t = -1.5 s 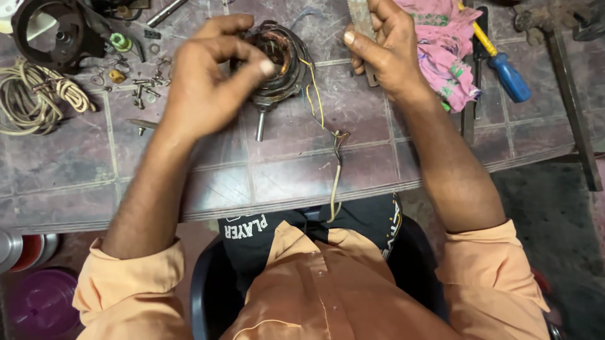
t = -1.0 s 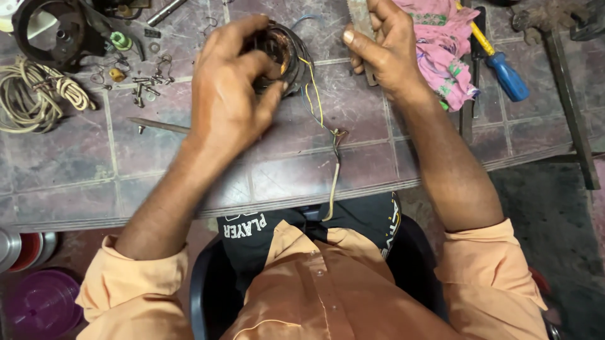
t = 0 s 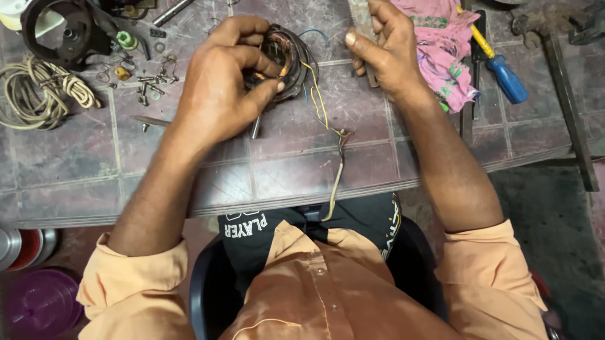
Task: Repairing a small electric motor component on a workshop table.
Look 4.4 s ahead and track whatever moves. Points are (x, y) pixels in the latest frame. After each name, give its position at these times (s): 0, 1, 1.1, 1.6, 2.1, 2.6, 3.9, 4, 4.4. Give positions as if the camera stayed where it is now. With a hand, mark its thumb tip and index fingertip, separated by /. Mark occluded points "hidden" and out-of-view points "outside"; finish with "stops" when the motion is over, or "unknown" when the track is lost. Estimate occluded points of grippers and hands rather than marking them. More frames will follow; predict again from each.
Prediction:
hacksaw blade: (360, 14) (362, 14) (362, 14) (363, 14) (362, 15) (362, 14) (294, 50) (294, 48) (291, 56)
motor stator with copper windings and wires: (276, 62) (279, 63) (279, 63) (279, 63) (290, 64) (287, 62) (282, 71) (283, 74) (299, 50)
left hand: (279, 93)/(275, 72) (254, 78)/(255, 76) (263, 117)/(263, 111) (268, 70)/(264, 56) (273, 75)/(271, 68) (280, 71)/(272, 67) (274, 77)/(271, 67) (278, 76)/(269, 66) (286, 82)/(275, 62)
right hand: (347, 36)/(350, 11) (350, 34)/(353, 15) (349, 35)/(353, 13) (350, 35)/(355, 16) (348, 36)/(354, 19) (350, 36)/(353, 16) (304, 97)/(317, 45) (302, 97)/(313, 48) (301, 104)/(305, 56)

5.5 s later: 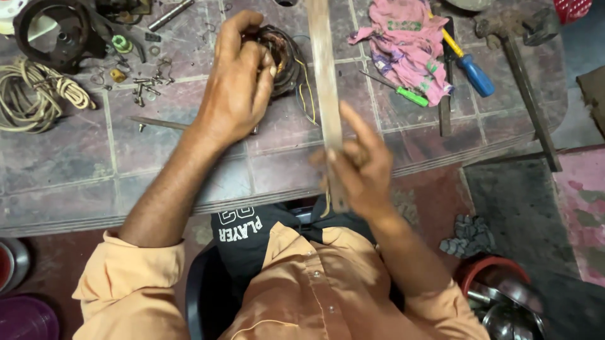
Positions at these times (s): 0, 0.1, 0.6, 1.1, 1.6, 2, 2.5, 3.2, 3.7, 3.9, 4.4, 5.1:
hacksaw blade: (327, 93) (312, 62) (275, 52) (286, 105) (311, 140) (367, 18) (362, 6) (367, 10) (370, 13) (370, 13) (369, 15) (366, 16)
motor stator with copper windings and wires: (278, 62) (278, 64) (284, 49) (287, 66) (269, 79) (265, 63) (258, 55) (258, 55) (258, 55) (270, 53) (263, 62) (263, 62)
left hand: (268, 70)/(261, 60) (266, 71)/(261, 62) (267, 76)/(263, 66) (267, 73)/(260, 64) (261, 67)/(256, 64) (264, 45)/(250, 41) (257, 78)/(249, 50) (231, 56)/(231, 56) (274, 84)/(266, 74) (275, 78)/(262, 72) (259, 66)/(244, 53) (254, 53)/(239, 56)
right hand: (331, 150)/(343, 102) (316, 119)/(328, 72) (285, 103)/(290, 58) (296, 168)/(302, 122) (330, 198)/(333, 152) (361, 39)/outside (353, 25)/outside (360, 23)/outside (364, 22)/outside (367, 24)/outside (362, 24)/outside (360, 22)/outside

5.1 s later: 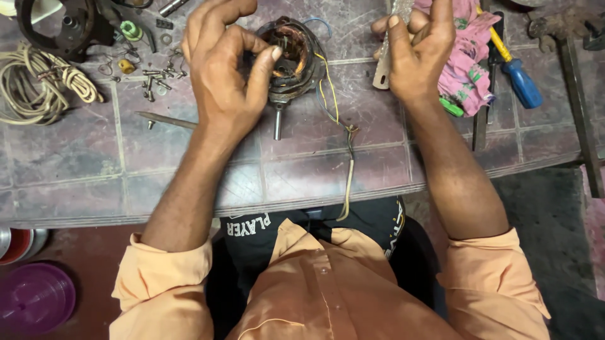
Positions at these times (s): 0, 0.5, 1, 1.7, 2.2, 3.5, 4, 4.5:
motor stator with copper windings and wires: (285, 61) (285, 61) (285, 61) (300, 66) (307, 69) stops
left hand: (276, 51)/(259, 54) (278, 44)/(265, 42) (260, 73)/(244, 62) (283, 67)/(280, 66) (291, 55)/(287, 60) (287, 55)/(276, 49) (286, 79)/(282, 74) (290, 103)/(284, 96)

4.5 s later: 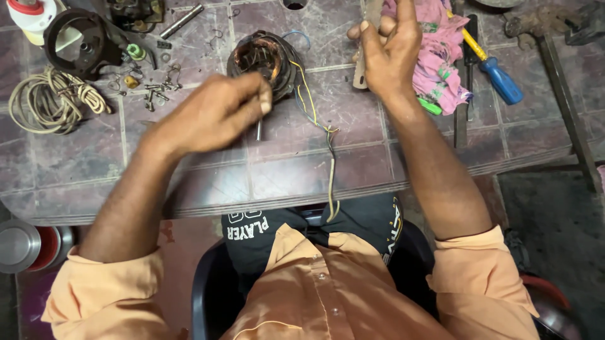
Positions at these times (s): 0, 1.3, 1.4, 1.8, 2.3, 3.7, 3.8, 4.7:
hacksaw blade: (373, 11) (369, 13) (368, 13) (311, 44) (289, 44) (290, 136) (294, 153) (400, 1)
motor stator with copper windings and wires: (264, 66) (281, 68) (277, 69) (271, 72) (264, 77) (246, 74) (234, 74) (234, 74)
left hand: (265, 105)/(261, 99) (273, 79)/(261, 67) (271, 77)/(262, 64) (262, 72)/(258, 62) (265, 76)/(263, 65) (256, 67)/(245, 57) (242, 55)/(234, 50) (255, 82)/(245, 71)
right hand: (365, 23)/outside (363, 23)/outside (363, 22)/outside (309, 86)/(328, 37) (291, 91)/(305, 41) (303, 198)/(308, 152) (309, 215)/(313, 170) (393, 7)/outside

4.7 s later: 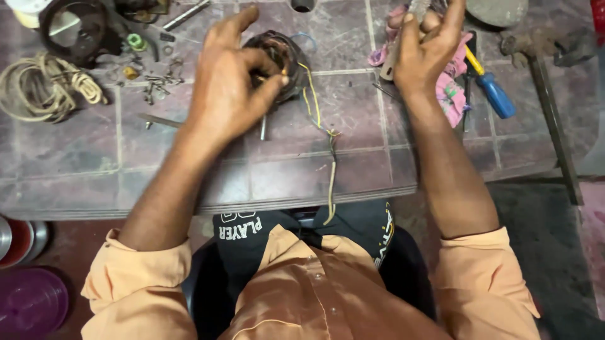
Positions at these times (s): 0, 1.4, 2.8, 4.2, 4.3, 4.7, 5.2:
hacksaw blade: (418, 8) (388, 60) (383, 65) stops
motor stator with copper windings and wires: (279, 64) (279, 64) (296, 68) (296, 71) (298, 70) (300, 77) (298, 71)
left hand: (275, 78)/(267, 66) (242, 5)/(222, 1) (269, 106)/(268, 91) (283, 109)/(279, 81) (282, 100)/(277, 81) (273, 104)/(272, 96) (276, 106)/(261, 93)
right hand: (410, 14)/outside (402, 17)/outside (397, 20)/(411, 12) (395, 22)/(409, 7) (395, 23)/(409, 9) (396, 21)/(407, 15) (390, 25)/(404, 6)

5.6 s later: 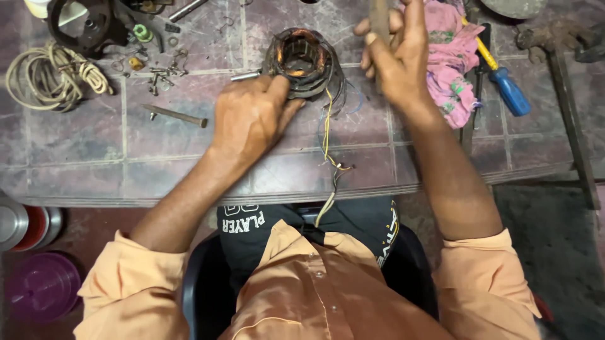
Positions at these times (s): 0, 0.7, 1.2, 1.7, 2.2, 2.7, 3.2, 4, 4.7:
hacksaw blade: (379, 19) (351, 29) (361, 31) (397, 15) (397, 15) (395, 15) (393, 11) (394, 14) (384, 14)
left hand: (301, 104)/(278, 94) (323, 133)/(319, 133) (267, 106)/(245, 111) (299, 105)/(272, 69) (266, 78)/(261, 81) (306, 35)/(295, 30) (282, 78)/(277, 59) (282, 83)/(275, 72) (244, 76)/(243, 74)
right hand: (371, 34)/outside (325, 76)/(363, 11) (336, 65)/(368, 9) (379, 21)/outside (377, 20)/outside (376, 22)/outside (374, 28)/outside (373, 25)/outside (368, 32)/outside

